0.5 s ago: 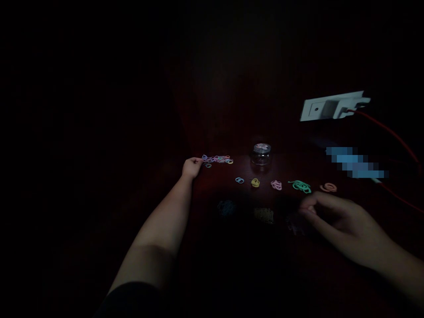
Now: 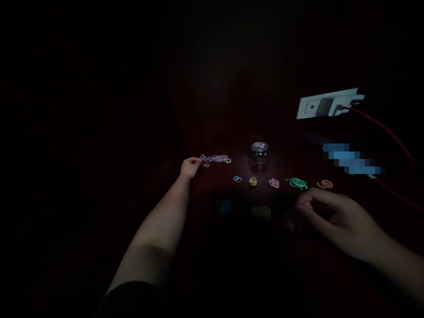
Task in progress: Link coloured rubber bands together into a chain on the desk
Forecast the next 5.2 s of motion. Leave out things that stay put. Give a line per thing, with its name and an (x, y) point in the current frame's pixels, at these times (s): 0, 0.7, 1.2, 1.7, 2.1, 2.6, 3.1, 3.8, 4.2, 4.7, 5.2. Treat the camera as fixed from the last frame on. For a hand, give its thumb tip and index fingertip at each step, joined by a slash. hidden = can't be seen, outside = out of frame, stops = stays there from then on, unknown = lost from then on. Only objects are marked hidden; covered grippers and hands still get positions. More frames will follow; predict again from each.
green rubber band: hidden hidden hidden hidden hidden hidden hidden hidden (198, 169) (288, 194) (288, 196)
left hand: (202, 162)/(203, 162) (205, 167)/(204, 167) (202, 164)/(202, 168) (206, 172)/(206, 176) (207, 174)/(205, 180) (199, 173)/(197, 175) (198, 173)/(196, 175) (197, 171)/(198, 168) (198, 168)/(199, 170) (287, 193)/(284, 191) (285, 196)/(282, 193)
right hand: (298, 209)/(302, 213) (298, 209)/(301, 212) (295, 206)/(300, 211) (295, 204)/(299, 208) (296, 202)/(299, 207) (295, 202)/(298, 206) (295, 201)/(298, 207) (294, 200)/(297, 204) (296, 192)/(298, 195) (294, 200)/(288, 195) (293, 201)/(290, 197)

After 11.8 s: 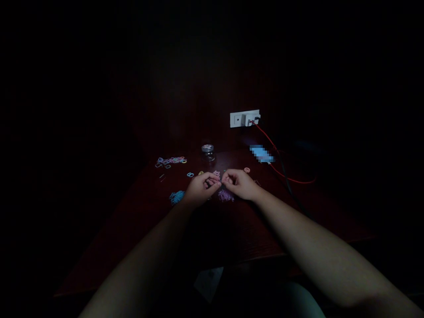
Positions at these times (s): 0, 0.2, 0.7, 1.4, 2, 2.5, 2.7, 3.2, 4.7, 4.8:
green rubber band: (221, 183) (221, 183) (223, 185) (228, 185) (228, 173) hidden hidden hidden hidden hidden
orange rubber band: (162, 179) (162, 179) (162, 179) (162, 179) (162, 179) (161, 179) (161, 180) (194, 173) (219, 178) (219, 179)
left hand: (220, 184)/(219, 181) (219, 183)/(219, 183) (220, 187)/(220, 187) (215, 184)/(215, 184) (157, 184)/(157, 180) (163, 179)/(162, 182) (163, 178)/(163, 181) (193, 173)/(193, 176) (217, 179)/(218, 180) (217, 179)/(218, 180)
right hand: (222, 184)/(224, 185) (222, 184)/(224, 185) (227, 183)/(226, 184) (232, 187)/(229, 189) (232, 176)/(228, 177) (231, 172)/(228, 175) (232, 171)/(229, 174) (223, 179)/(221, 177) (224, 178)/(225, 180) (224, 178)/(225, 180)

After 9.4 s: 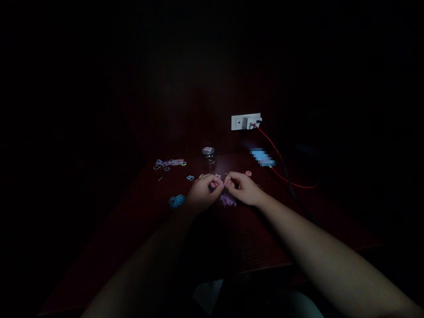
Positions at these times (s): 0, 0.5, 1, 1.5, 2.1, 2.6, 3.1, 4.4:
orange rubber band: (224, 185) (224, 185) (224, 183) (224, 183) (224, 183) (223, 184) (223, 185) (254, 175)
right hand: (224, 187)/(226, 188) (224, 185)/(227, 186) (225, 182)/(228, 184) (224, 183)/(227, 185) (225, 182)/(227, 186) (225, 184)/(226, 186) (224, 186)/(225, 186) (256, 176)/(259, 178)

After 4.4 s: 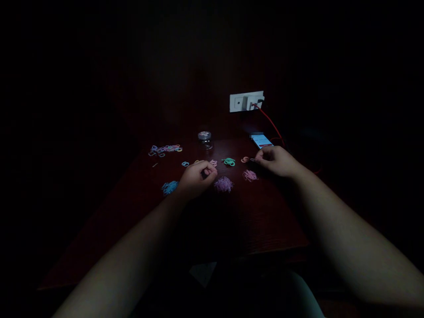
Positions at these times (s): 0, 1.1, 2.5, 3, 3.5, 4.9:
yellow-green rubber band: (155, 165) (153, 165) (208, 171) stops
left hand: (215, 172)/(215, 174) (152, 168)/(150, 166) (204, 171)/(205, 173) (204, 172)/(204, 175) (205, 176)/(207, 175) (204, 174)/(204, 177)
right hand: (255, 162)/(258, 164) (252, 152)/(251, 161) (205, 173)/(208, 177) (209, 175)/(213, 178) (210, 174)/(212, 177) (210, 178)/(212, 179)

